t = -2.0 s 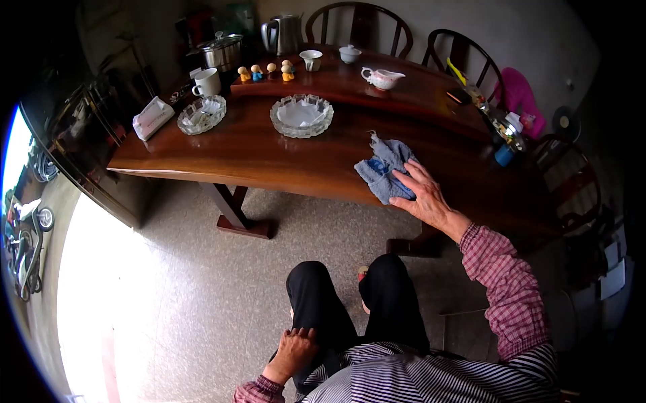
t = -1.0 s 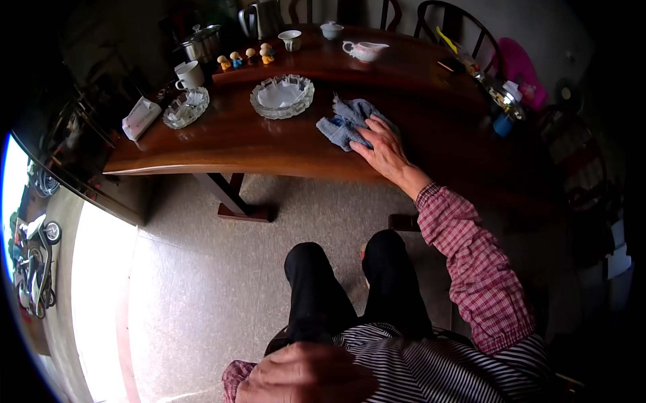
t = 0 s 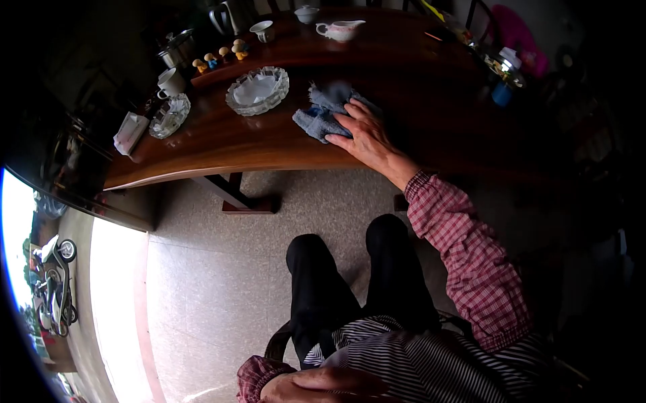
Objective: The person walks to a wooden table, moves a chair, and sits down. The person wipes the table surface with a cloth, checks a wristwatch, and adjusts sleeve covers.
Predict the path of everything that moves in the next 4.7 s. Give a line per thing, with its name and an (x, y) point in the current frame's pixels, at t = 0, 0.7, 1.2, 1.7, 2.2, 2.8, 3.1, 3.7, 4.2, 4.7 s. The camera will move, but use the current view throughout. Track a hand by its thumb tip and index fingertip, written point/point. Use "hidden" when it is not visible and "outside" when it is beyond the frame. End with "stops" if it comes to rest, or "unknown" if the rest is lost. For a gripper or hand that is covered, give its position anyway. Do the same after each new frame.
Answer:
frayed blue cloth: (330, 112) (329, 113) (317, 122) (210, 156) (179, 159) (194, 168) (232, 163) (386, 122) (436, 118) (333, 217)
left hand: outside (452, 380)/(473, 358) (297, 311)/(293, 308) (297, 356)/(290, 340) (282, 368)/(278, 355) (283, 374)/(277, 363) (286, 367)/(281, 361) (298, 343)/(292, 330) (296, 336)/(293, 319) (299, 336)/(293, 325)
right hand: (330, 138)/(338, 115) (330, 135)/(337, 114) (325, 145)/(329, 128) (217, 177)/(219, 163) (180, 184)/(178, 160) (214, 183)/(195, 167) (258, 181)/(236, 163) (397, 143)/(399, 120) (440, 140)/(448, 123) (349, 212)/(348, 198)

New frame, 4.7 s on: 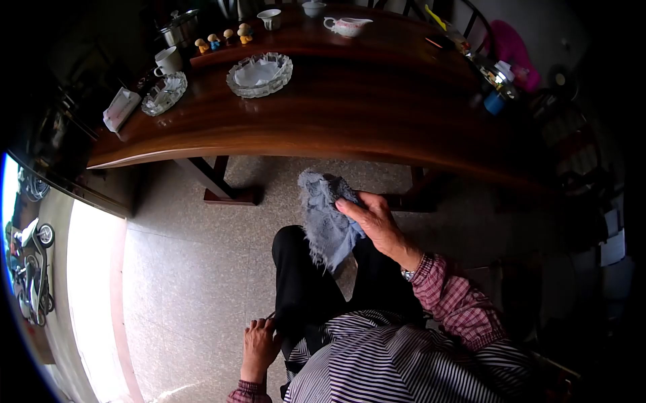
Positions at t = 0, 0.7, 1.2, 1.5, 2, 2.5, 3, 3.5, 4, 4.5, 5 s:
frayed blue cloth: (328, 217) (411, 124) (378, 128) (360, 111) (364, 116) (365, 115) (371, 117) (366, 121) (357, 128) (361, 121) (361, 119)
left hand: (281, 333)/(275, 322) (281, 333)/(276, 319) (283, 334)/(278, 321) (282, 333)/(276, 321) (281, 332)/(275, 320) (280, 331)/(275, 319) (281, 330)/(275, 321) (281, 329)/(276, 319) (278, 331)/(274, 319) (278, 328)/(272, 317) (278, 358)/(246, 335)
right hand: (345, 213)/(344, 200) (397, 138)/(404, 123) (363, 152)/(368, 136) (377, 107)/(365, 107) (401, 82)/(396, 89) (403, 86)/(403, 80) (384, 89)/(392, 77) (353, 134)/(361, 113) (361, 153)/(362, 119) (368, 157)/(357, 121) (368, 155)/(355, 121)

